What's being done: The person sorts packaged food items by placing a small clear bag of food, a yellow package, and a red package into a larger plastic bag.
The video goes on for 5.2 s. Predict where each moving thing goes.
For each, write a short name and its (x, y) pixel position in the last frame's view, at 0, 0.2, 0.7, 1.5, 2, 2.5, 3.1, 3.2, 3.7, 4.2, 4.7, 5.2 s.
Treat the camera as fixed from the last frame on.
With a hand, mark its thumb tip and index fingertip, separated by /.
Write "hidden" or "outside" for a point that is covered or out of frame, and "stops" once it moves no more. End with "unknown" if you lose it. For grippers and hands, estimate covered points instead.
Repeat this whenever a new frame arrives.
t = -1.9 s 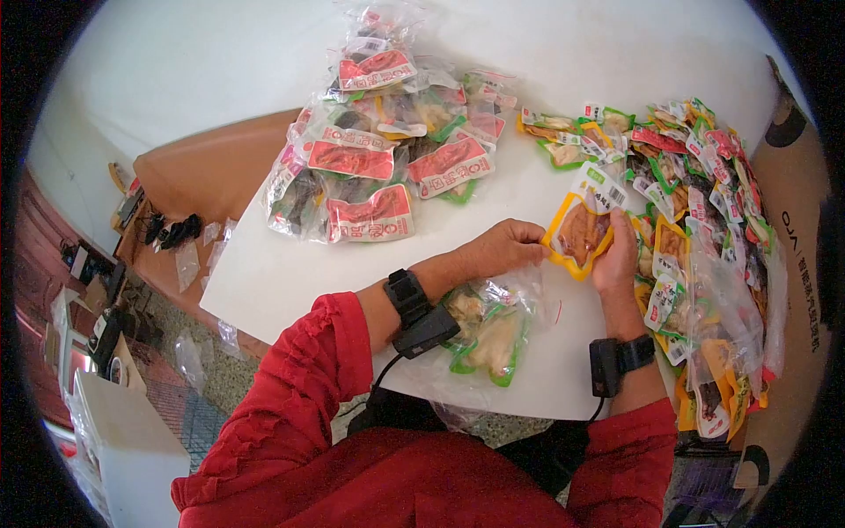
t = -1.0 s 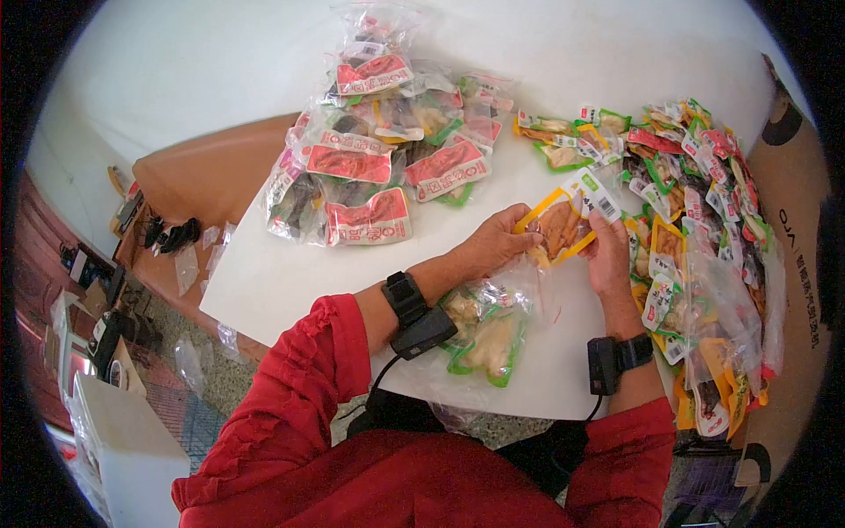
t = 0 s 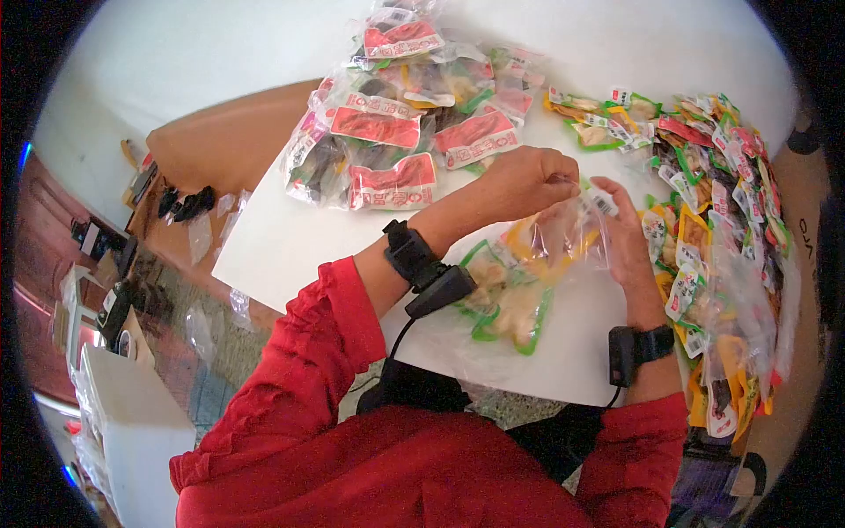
small yellow-edged meat packet: (557, 232) (540, 268) (509, 306) (504, 303) (512, 304) (506, 301) (510, 298) (513, 297) (506, 297) (500, 299) (510, 297) (517, 298)
clear zip bag with green snack packets: (522, 277) (521, 278) (512, 299) (504, 291) (510, 290) (505, 291) (509, 286) (512, 287) (506, 286) (502, 286) (509, 287) (516, 289)
empty clear plastic bag: (737, 304) (737, 304) (737, 304) (737, 304) (737, 304) (737, 304) (737, 304) (735, 318) (760, 287) (784, 188) (746, 242) (746, 242)
bunch of green and yellow snack packets: (687, 271) (687, 271) (687, 271) (687, 271) (687, 271) (687, 271) (687, 271) (687, 271) (687, 271) (687, 271) (686, 270) (641, 209)
left hand: (571, 193)/(564, 187) (568, 187)/(558, 186) (562, 193)/(557, 192) (549, 197)/(545, 196) stops
right hand: (596, 208)/(594, 183) (579, 227)/(570, 212) (581, 239)/(563, 239) (582, 227)/(568, 226) (581, 224)/(567, 225) (583, 226)/(570, 226) (700, 273)/(706, 228) (740, 317)/(759, 264) (784, 300)/(789, 287) (792, 255)/(809, 227) (711, 337)/(728, 287) (647, 263)/(648, 218)

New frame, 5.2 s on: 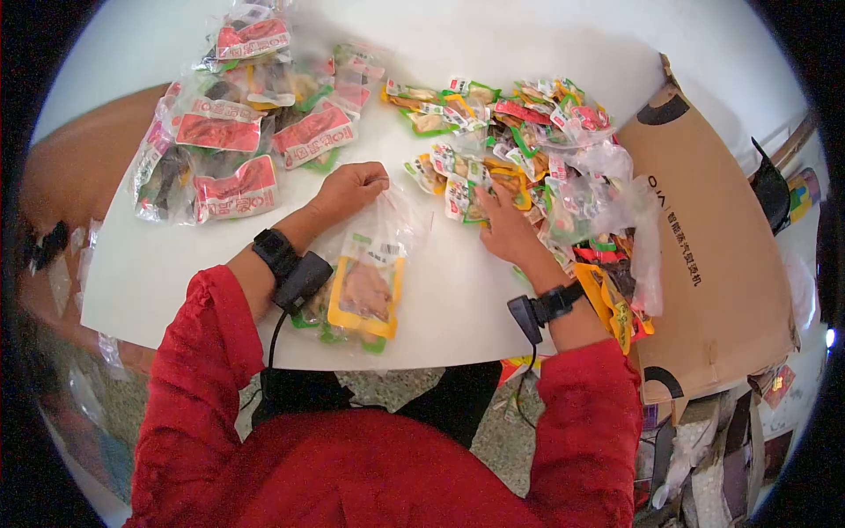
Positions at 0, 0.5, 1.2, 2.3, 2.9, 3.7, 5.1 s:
small yellow-edged meat packet: (368, 284) (368, 282) (367, 278) (390, 319) (390, 319) (390, 319) (394, 310)
clear zip bag with green snack packets: (366, 276) (364, 276) (364, 270) (376, 318) (376, 318) (389, 323) (384, 309)
large yellow duck leg pouch: (605, 301) (601, 304) (598, 300) (485, 171) (442, 205) (448, 164) (422, 157)
left hand: (384, 186)/(382, 186) (386, 186)/(382, 186) (383, 188)/(380, 187) (412, 185)/(435, 185) (405, 199)/(414, 177) (438, 210)/(434, 225) (389, 178)/(389, 182)
right hand: (489, 230)/(485, 192) (611, 307)/(611, 293) (613, 317)/(618, 284) (508, 161)/(512, 138) (488, 161)/(481, 137) (511, 174)/(503, 166) (497, 162)/(491, 161)

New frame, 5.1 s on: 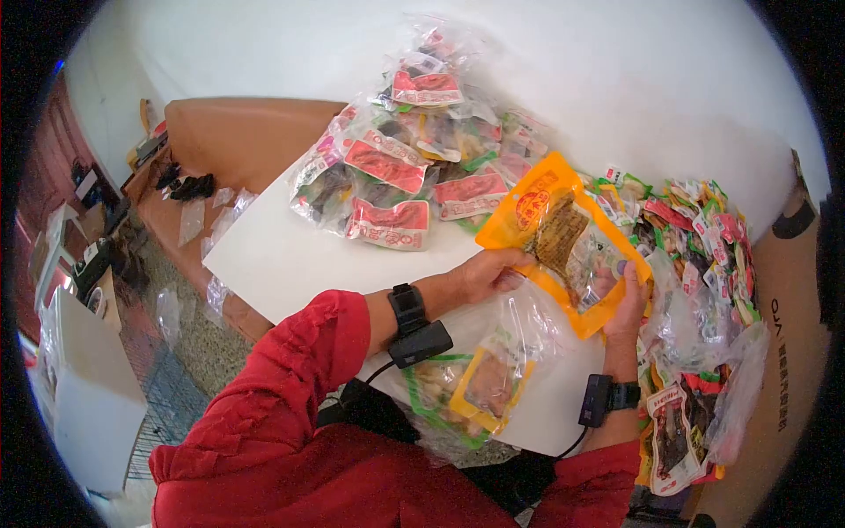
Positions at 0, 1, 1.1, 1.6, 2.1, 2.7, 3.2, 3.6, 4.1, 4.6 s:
large yellow duck leg pouch: (565, 243) (560, 249) (560, 249) (560, 248) (560, 247) (560, 246) (561, 241) (600, 247) (574, 230) (556, 246)
left hand: (530, 256)/(528, 260) (525, 260)/(518, 265) (524, 260)/(519, 265) (525, 259)/(521, 263) (525, 259)/(520, 264) (524, 258)/(523, 263) (527, 251)/(530, 253) (549, 276)/(563, 240) (528, 232)/(535, 216) (534, 255)/(540, 249)

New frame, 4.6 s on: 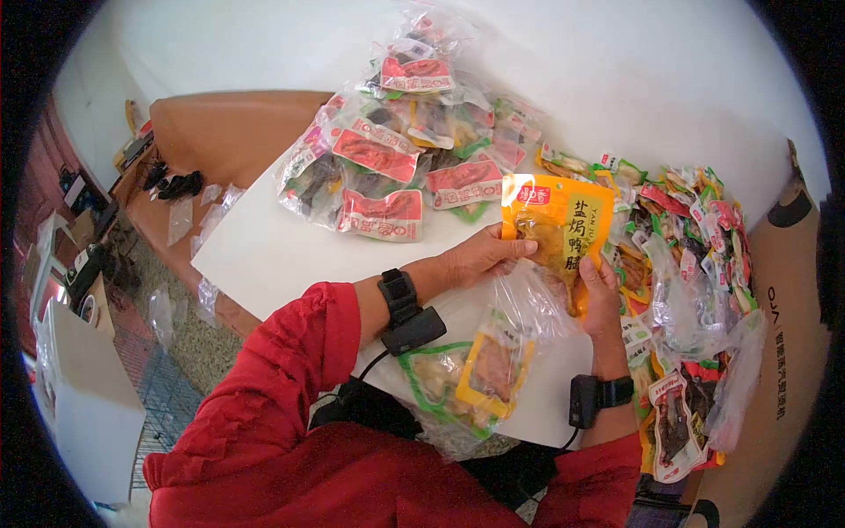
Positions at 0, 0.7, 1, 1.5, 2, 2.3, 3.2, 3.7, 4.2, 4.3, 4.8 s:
left hand: (533, 245)/(539, 238) (529, 222)/(541, 240) (530, 228)/(541, 238) (530, 231)/(540, 242) (521, 219)/(540, 235) (517, 216)/(537, 232) (510, 214)/(535, 233) (513, 215)/(534, 232) (531, 239)/(541, 239) stops

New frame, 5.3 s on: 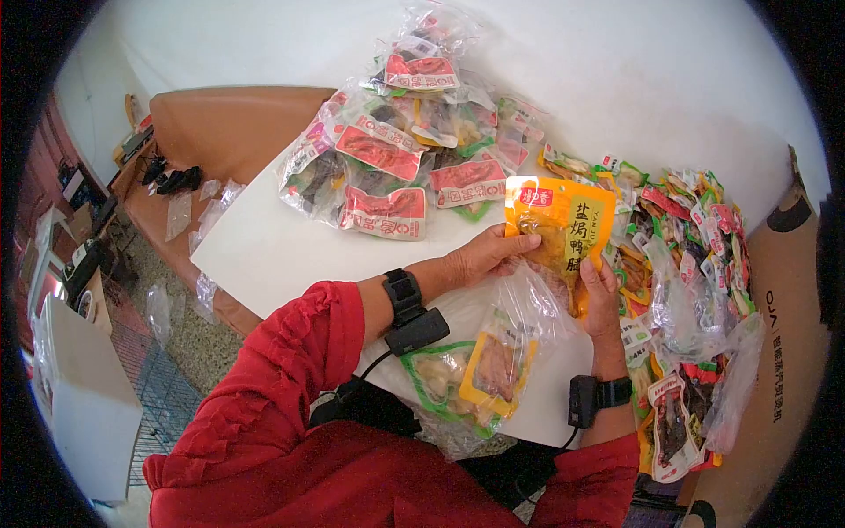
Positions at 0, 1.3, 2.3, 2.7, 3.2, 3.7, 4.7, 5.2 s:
left hand: (538, 238)/(545, 241) (536, 237)/(544, 241) (537, 237)/(545, 242) (537, 235)/(543, 242) (536, 233)/(544, 240) (526, 220)/(543, 237) (519, 210)/(541, 230) (519, 209)/(541, 230)

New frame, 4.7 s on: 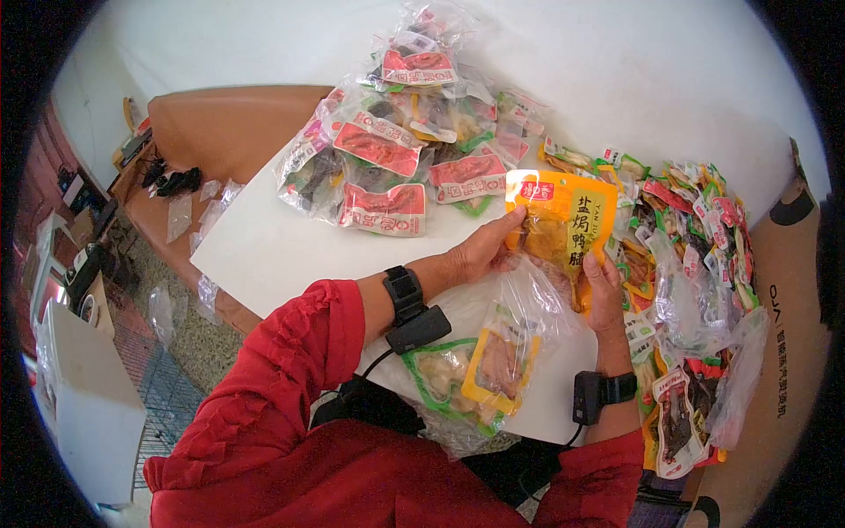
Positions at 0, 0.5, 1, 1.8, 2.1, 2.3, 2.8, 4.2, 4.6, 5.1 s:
left hand: (520, 204)/(542, 224) (519, 204)/(542, 225) (520, 205)/(541, 229) (535, 227)/(544, 233) (535, 222)/(546, 231) (534, 227)/(543, 233) (542, 242)/(545, 238) (537, 226)/(545, 234) stops

